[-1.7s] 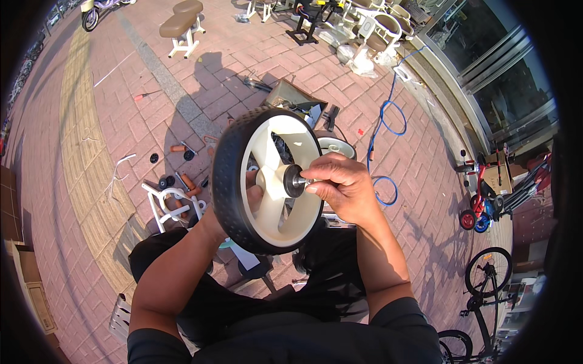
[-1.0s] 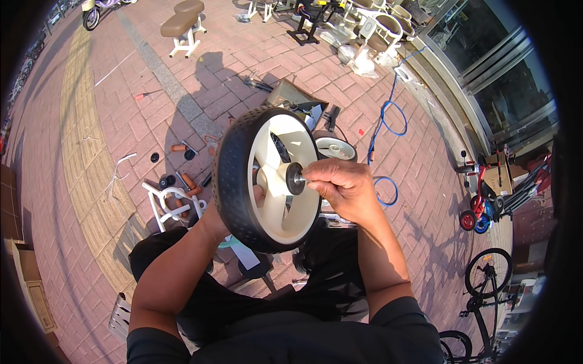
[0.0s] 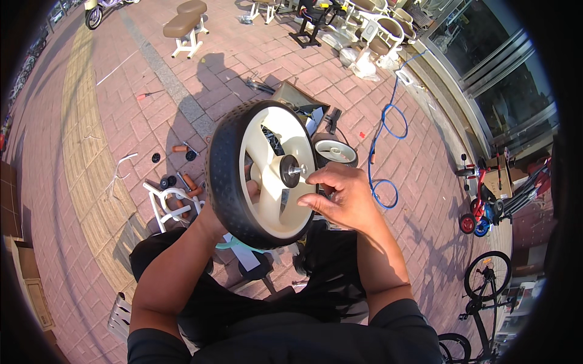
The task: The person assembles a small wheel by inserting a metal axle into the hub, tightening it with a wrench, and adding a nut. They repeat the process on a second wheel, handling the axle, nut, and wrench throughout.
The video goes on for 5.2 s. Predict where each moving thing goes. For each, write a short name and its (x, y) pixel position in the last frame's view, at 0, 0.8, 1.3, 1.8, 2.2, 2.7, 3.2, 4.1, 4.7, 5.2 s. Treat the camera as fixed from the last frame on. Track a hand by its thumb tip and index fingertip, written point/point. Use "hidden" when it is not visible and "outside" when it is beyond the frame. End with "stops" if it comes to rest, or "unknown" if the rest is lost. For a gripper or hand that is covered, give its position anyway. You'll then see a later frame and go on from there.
black tire wheel with cream hub: (261, 175) (269, 181) (263, 178) (285, 172) (257, 170) (258, 171) (271, 173) (290, 171) (285, 177) (291, 173)
threaded metal axle: (297, 170) (305, 187) (301, 182) (248, 167) (295, 180) (291, 183) (234, 167) (247, 171) (243, 181) (246, 177)
left hand: (254, 182)/(261, 169) (262, 196)/(263, 176) (247, 174)/(258, 164) (228, 157)/(262, 149) (211, 152)/(249, 149) (211, 154)/(247, 149) (217, 156)/(249, 148) (248, 181)/(247, 161) (244, 187)/(245, 178) (242, 177)/(245, 170)
right hand: (300, 202)/(314, 182) (306, 191)/(313, 181) (298, 190)/(300, 180) (301, 183)/(303, 173) (291, 194)/(293, 177) (292, 198)/(286, 182) (288, 195)/(288, 178) (307, 180)/(304, 165) (300, 183)/(293, 171) (307, 181)/(300, 167)

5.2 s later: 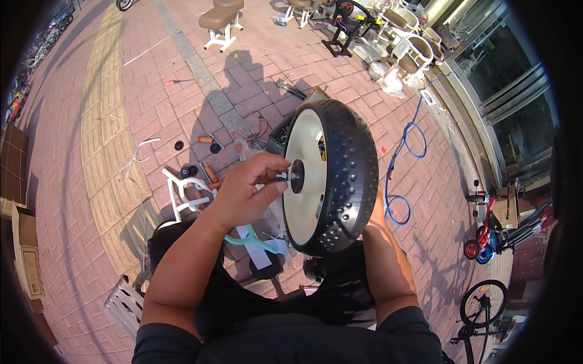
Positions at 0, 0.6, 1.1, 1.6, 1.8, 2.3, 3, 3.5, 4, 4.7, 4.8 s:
black tire wheel with cream hub: (330, 177) (328, 177) (324, 180) (323, 180) (323, 180) (325, 180) (322, 181) (272, 177) (276, 178) (286, 181) (290, 183)
threaded metal axle: (286, 177) (290, 177) (283, 180) (282, 180) (282, 180) (283, 183) (284, 182) (310, 188) (313, 191) (252, 170) (252, 169)
left hand: (283, 175)/(286, 169) (283, 187)/(281, 175) (275, 192)/(279, 179) (283, 189)/(285, 174) (276, 191)/(280, 175) (282, 194)/(279, 181) (277, 183)/(278, 176) (275, 188)/(284, 179) (271, 179)/(277, 176) (277, 193)/(275, 175) (278, 190)/(277, 175)
right hand: (343, 187)/(338, 174) (344, 188)/(342, 172) (340, 191)/(336, 175) (340, 183)/(330, 177) (342, 184)/(332, 176) (341, 188)/(336, 174) (341, 180)/(328, 176) (307, 202)/(311, 189) (315, 195)/(321, 192) (314, 190)/(315, 200) (315, 187)/(312, 201)

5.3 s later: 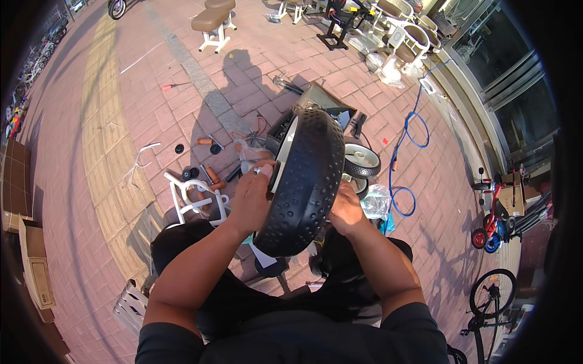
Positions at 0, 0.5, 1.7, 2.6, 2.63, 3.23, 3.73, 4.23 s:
black tire wheel with cream hub: (301, 181) (292, 181) (300, 170) (200, 121) (203, 123) (297, 170) (298, 169) (281, 170)
threaded metal axle: (259, 170) (251, 170) (266, 161) (241, 103) (246, 104) (261, 157) (262, 156) (315, 177)
small metal nut: hidden hidden hidden (338, 166) (337, 166) hidden hidden (316, 177)
left hand: (272, 177)/(278, 171) (263, 171)/(279, 172) (255, 156)/(278, 156) (176, 121)/(206, 108) (179, 123)/(209, 111) (248, 150)/(278, 155) (252, 151)/(283, 151) (264, 162)/(282, 160)
right hand: (315, 184)/(304, 186) (314, 185)/(308, 195) (323, 171)/(319, 180) (341, 161)/(332, 164) (341, 161)/(332, 164) (322, 171)/(312, 168) (320, 171)/(311, 168) (313, 186)/(311, 172)

